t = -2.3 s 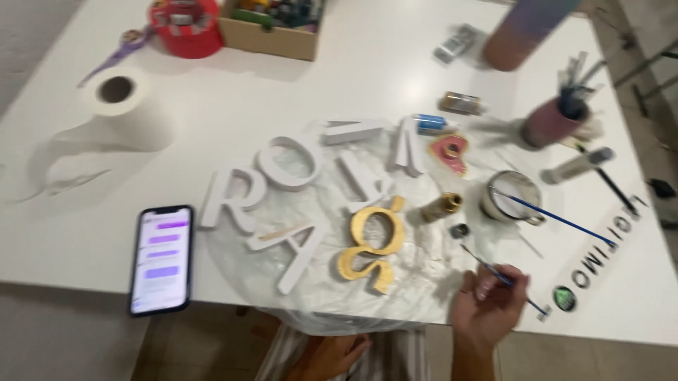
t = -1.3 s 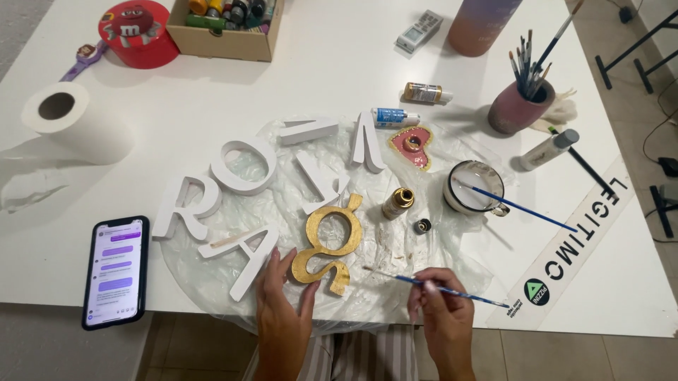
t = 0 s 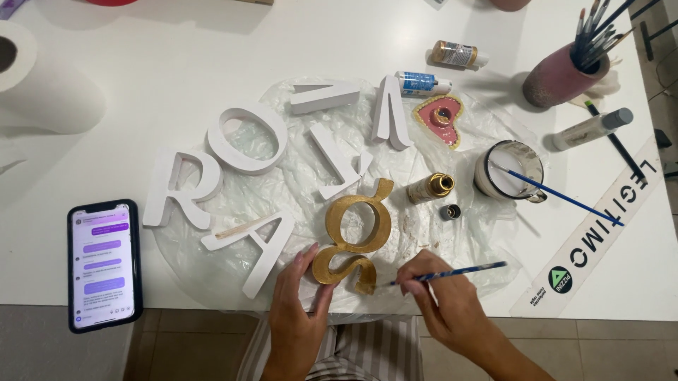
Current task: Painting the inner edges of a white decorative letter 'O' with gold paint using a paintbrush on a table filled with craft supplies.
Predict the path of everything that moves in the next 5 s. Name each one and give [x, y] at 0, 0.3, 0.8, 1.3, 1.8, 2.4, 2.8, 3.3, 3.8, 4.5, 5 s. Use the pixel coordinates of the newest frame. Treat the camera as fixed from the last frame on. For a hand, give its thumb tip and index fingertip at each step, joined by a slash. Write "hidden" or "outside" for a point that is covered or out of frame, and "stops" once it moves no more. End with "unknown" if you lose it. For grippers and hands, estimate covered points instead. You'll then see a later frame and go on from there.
gold letter g: [354, 237] [353, 238] [354, 237] [353, 238] [353, 237] [353, 238] [353, 237] [264, 214] outside [3, 109] [268, 161]
white letter O: [248, 138] [248, 138] [248, 138] [248, 138] [248, 138] [248, 138] [248, 138] [248, 138] [248, 138] [274, 107] [321, 176]
blue paintbrush with paint-flecked handle: [441, 274] [427, 271] [428, 268] [423, 264] [425, 269] [433, 269] [441, 259] [512, 312] [459, 282] [317, 158] [360, 214]
left hand: [335, 283]/[309, 253] [335, 283]/[307, 253] [336, 283]/[306, 253] [337, 282]/[305, 255] [337, 281]/[299, 259] [338, 281]/[297, 262] [339, 281]/[298, 260] [252, 280]/[155, 248] outside outside [224, 122]/[297, 83]
right hand: [407, 283]/[399, 283] [401, 281]/[394, 283] [399, 279]/[392, 281] [396, 275]/[385, 277] [388, 278]/[383, 278] [402, 279]/[393, 282] [415, 270]/[404, 272] [507, 306]/[511, 305] [419, 255]/[415, 228] [300, 153]/[296, 149] unknown

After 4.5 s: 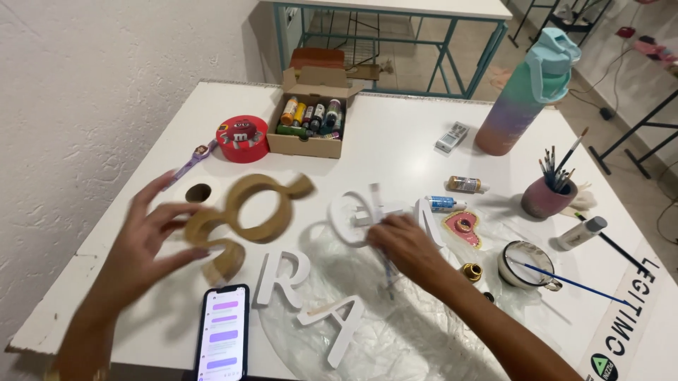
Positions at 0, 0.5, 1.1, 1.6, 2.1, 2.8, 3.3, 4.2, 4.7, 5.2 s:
gold letter g: [246, 219] [345, 255] stops
white letter O: [355, 218] [391, 256] [445, 316] [428, 322] [439, 321] [451, 331] [443, 326] [440, 315] [451, 312] [452, 312]
blue paintbrush with paint-flecked handle: [383, 249] [417, 285] [467, 340] [484, 368] [539, 366] [543, 356] [482, 320] [492, 341] [489, 343] [478, 336]
left hand: [206, 255]/[201, 209] [323, 228]/[364, 204] [355, 196]/[364, 148] [405, 363]/[368, 320] [442, 353]/[398, 318] [454, 379]/[402, 320] [435, 377]/[393, 316] [437, 379]/[389, 315] [447, 379]/[386, 309] [448, 380]/[392, 314]

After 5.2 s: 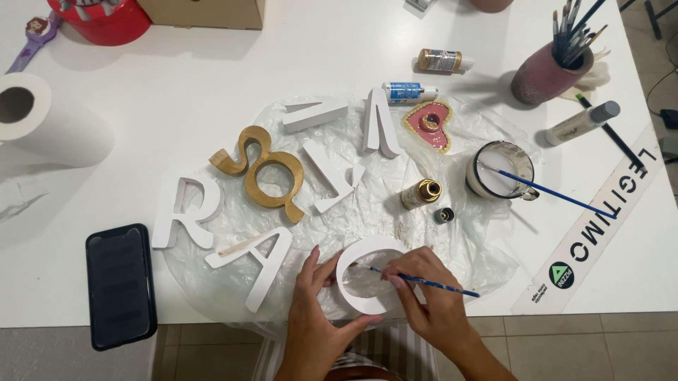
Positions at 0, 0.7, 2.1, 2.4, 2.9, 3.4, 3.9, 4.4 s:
white letter O: [372, 275] [374, 278] [452, 341] [452, 341] [452, 341] [452, 341] [403, 292] [415, 353]
blue paintbrush with paint-flecked handle: [416, 279] [430, 277] [523, 233] [502, 235] [531, 236] [570, 271] [568, 304] [468, 329]
left hand: [381, 318]/[318, 252] [380, 319]/[317, 254] [435, 243]/[422, 182] [430, 211]/[438, 148] [429, 207]/[426, 144] [378, 296]/[348, 221] [380, 311]/[314, 246] [389, 367]/[292, 266]
right hand: [393, 277]/[387, 275] [405, 272]/[400, 274] [490, 213]/[490, 221] [474, 213]/[479, 220] [500, 215]/[495, 214] [562, 266]/[560, 260] [581, 309]/[555, 286] [437, 323]/[445, 318]

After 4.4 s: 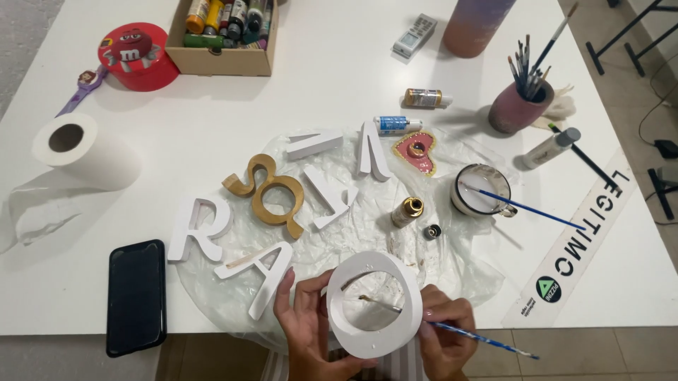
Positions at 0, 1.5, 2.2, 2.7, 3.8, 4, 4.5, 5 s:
white letter O: [374, 304] [359, 309] [358, 312] [358, 318] [356, 310] [359, 310] [372, 310] [371, 305]
blue paintbrush with paint-flecked handle: [448, 327] [442, 325] [442, 314] [442, 305] [435, 336] [443, 329] [429, 343] [446, 340]
left hand: [375, 360]/[289, 271] [375, 363]/[295, 270] [375, 367]/[295, 271] [375, 375]/[295, 274] [375, 361]/[295, 269] [378, 359]/[296, 268] [383, 355]/[302, 266] [382, 350]/[301, 265]
right hand: [420, 322]/[428, 317] [405, 320]/[418, 321] [406, 307]/[412, 308] [408, 307]/[416, 309] [422, 336]/[430, 326] [428, 323]/[435, 314] [403, 329]/[412, 330] [423, 325]/[428, 315]

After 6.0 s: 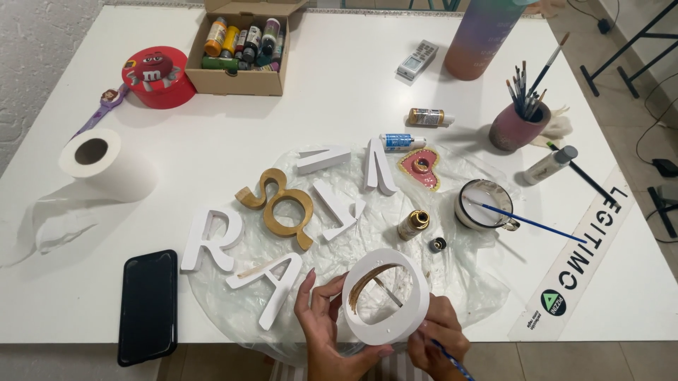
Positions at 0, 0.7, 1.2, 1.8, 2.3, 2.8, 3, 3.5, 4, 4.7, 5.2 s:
white letter O: [386, 296] [390, 327] [396, 336] [391, 333] [390, 329] [388, 339] [389, 339] [386, 336] [385, 335] [387, 355] [393, 358]
blue paintbrush with paint-flecked handle: [428, 334] [447, 351] [456, 329] [446, 352] [446, 355] [459, 283] [430, 305] [447, 327] [449, 348] [457, 360] [459, 348]
left hand: [391, 347]/[310, 272] [378, 359]/[297, 283] [377, 375]/[300, 288] [377, 369]/[296, 285] [378, 363]/[298, 281] outside/[294, 273] [368, 380]/[297, 271] [366, 379]/[297, 270] [364, 377]/[295, 270] outside/[292, 282] outside/[299, 280]
right hand: [414, 333]/[422, 325] [417, 342]/[407, 340] [431, 327]/[425, 331] [430, 347]/[425, 341] [418, 345]/[409, 343] [454, 284]/[445, 289] [409, 320]/[411, 314] [421, 328]/[422, 326] [418, 348]/[432, 341] [442, 356]/[432, 354] [449, 355]/[438, 358]

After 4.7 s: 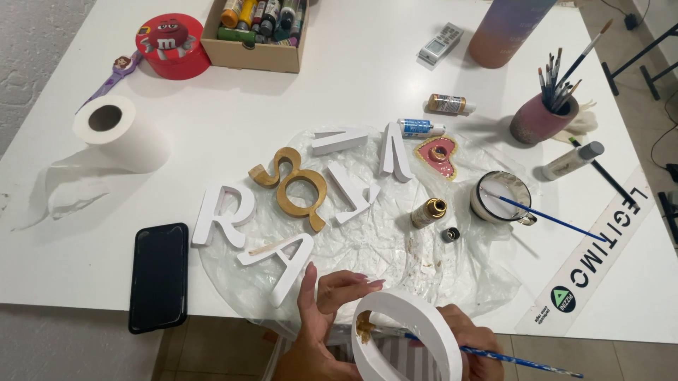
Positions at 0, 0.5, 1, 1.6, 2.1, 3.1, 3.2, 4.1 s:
white letter O: [406, 342] [411, 345] [413, 347] [414, 347] [396, 311] [411, 297] [404, 294] [412, 291]
blue paintbrush with paint-flecked handle: [471, 351] [477, 340] [485, 347] [491, 335] [570, 327] [484, 330] [495, 327] [477, 321]
left hand: [364, 378]/[311, 264] [375, 376]/[318, 262] [379, 378]/[319, 265] [381, 377]/[318, 268] [380, 343]/[292, 283] [368, 364]/[371, 374] outside/[377, 305] [380, 306]/[379, 369]
right hand: [457, 347]/[446, 343] [467, 345]/[454, 348] [465, 348]/[451, 350] [470, 339]/[457, 339] [558, 320]/[545, 318] [454, 325]/[439, 316] [465, 318]/[451, 311] [447, 317]/[433, 311]

